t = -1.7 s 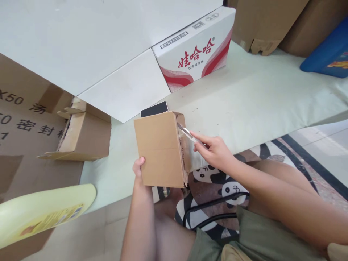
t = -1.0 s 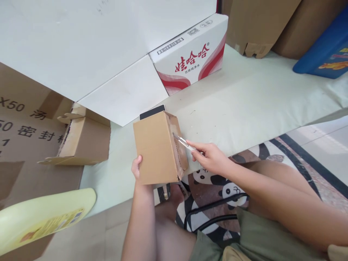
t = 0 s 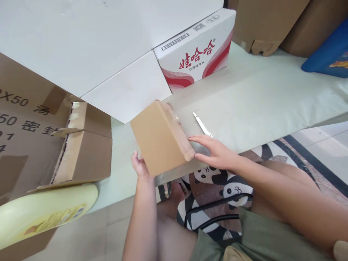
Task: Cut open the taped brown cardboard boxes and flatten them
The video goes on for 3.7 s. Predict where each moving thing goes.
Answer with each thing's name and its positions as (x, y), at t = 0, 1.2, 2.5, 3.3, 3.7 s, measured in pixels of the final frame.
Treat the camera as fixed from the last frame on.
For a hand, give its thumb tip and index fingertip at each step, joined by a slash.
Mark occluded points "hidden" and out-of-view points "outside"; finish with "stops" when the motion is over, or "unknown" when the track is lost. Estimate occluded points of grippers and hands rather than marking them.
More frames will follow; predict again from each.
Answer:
small brown cardboard box: (160, 138) (170, 135) (168, 137) (174, 132) (173, 131)
left hand: (135, 150)/(146, 144) (143, 152)/(146, 143) (144, 151)/(146, 145) (153, 150)/(153, 152) (153, 151)/(154, 150)
right hand: (195, 154)/(187, 140) (193, 154)/(190, 127) (193, 151)/(189, 129) (197, 139)/(207, 117) (197, 137)/(209, 119)

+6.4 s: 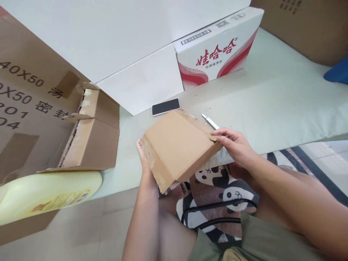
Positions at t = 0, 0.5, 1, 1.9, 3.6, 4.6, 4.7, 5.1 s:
small brown cardboard box: (179, 147) (180, 146) (178, 146) (182, 147) (188, 136) (182, 137) (183, 139) (189, 135)
right hand: (216, 137)/(210, 136) (218, 134)/(213, 128) (216, 136)/(223, 135) (219, 141)/(215, 123) (211, 138)/(205, 130) (204, 150)/(199, 129) (207, 149)/(204, 128) (224, 146)/(230, 139)

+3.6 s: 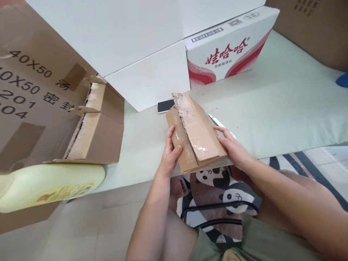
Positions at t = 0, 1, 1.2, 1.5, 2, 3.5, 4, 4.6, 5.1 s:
small brown cardboard box: (195, 134) (188, 135) (189, 137) (195, 133) (202, 129) (190, 155) (190, 140) (190, 122) (237, 114)
left hand: (180, 145)/(173, 127) (162, 139)/(164, 131) (163, 138)/(163, 131) (145, 144)/(154, 132) (187, 159)/(179, 147) (147, 134)/(151, 144) unknown
right hand: (217, 137)/(211, 129) (211, 149)/(206, 128) (214, 148)/(211, 127) (232, 146)/(239, 139) (221, 144)/(210, 138) (231, 128)/(228, 128) (214, 139)/(215, 131) (225, 132)/(223, 130) (264, 145)/(265, 151)

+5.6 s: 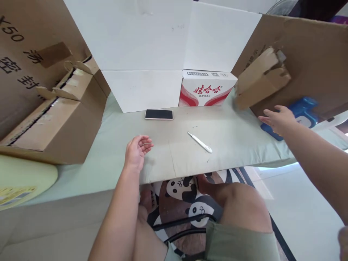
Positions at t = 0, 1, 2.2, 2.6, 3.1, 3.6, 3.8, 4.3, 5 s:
small brown cardboard box: (52, 130) (52, 130) (160, 168) (156, 166) (155, 159) (156, 170) (152, 172) (145, 163) (167, 148)
left hand: (142, 136)/(146, 139) (23, 176)/(47, 183) (149, 142)/(131, 121) (150, 139)/(132, 123) (122, 140)/(115, 127) (142, 140)/(142, 132) (134, 143)/(140, 140) (115, 139)/(121, 137) (153, 169)/(146, 134)

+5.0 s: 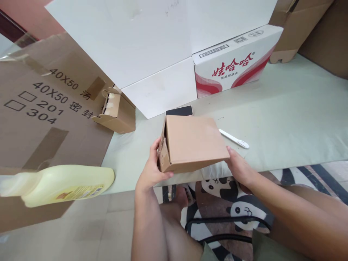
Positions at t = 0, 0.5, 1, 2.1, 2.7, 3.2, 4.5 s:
small brown cardboard box: (191, 145) (181, 143) (178, 144) (175, 146) (175, 146) (175, 146) (183, 142)
left hand: (171, 176)/(163, 139) (167, 163)/(161, 139) (163, 161)/(160, 141) (160, 160)/(158, 140) (160, 159)/(159, 140) (159, 159)/(160, 144) (152, 143)/(170, 144)
right hand: (224, 145)/(202, 143) (219, 149)/(197, 141) (219, 150)/(199, 141) (218, 147)/(200, 146) (216, 148)/(200, 147) (215, 149)/(200, 148) (207, 167)/(205, 143)

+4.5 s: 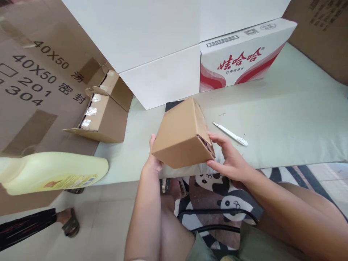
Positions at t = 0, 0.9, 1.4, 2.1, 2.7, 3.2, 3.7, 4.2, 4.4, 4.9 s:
white utility knife: (231, 134) (231, 134) (231, 134) (231, 134) (228, 131) (234, 138) (240, 141) (241, 146) (240, 146) (237, 148)
small brown cardboard box: (183, 135) (184, 133) (188, 132) (187, 127) (175, 137) stops
left hand: (151, 134)/(168, 137) (157, 143)/(165, 132) (171, 148)/(167, 135) (163, 141)/(169, 127) (145, 136)/(154, 132) stops
right hand: (207, 161)/(206, 137) (211, 161)/(213, 155) (222, 149)/(213, 142) (215, 156)/(207, 148) (225, 138)/(223, 129) (234, 137)/(229, 122) (224, 141)/(223, 134) (221, 144)/(221, 142) (223, 146)/(218, 144) (221, 149)/(221, 145)

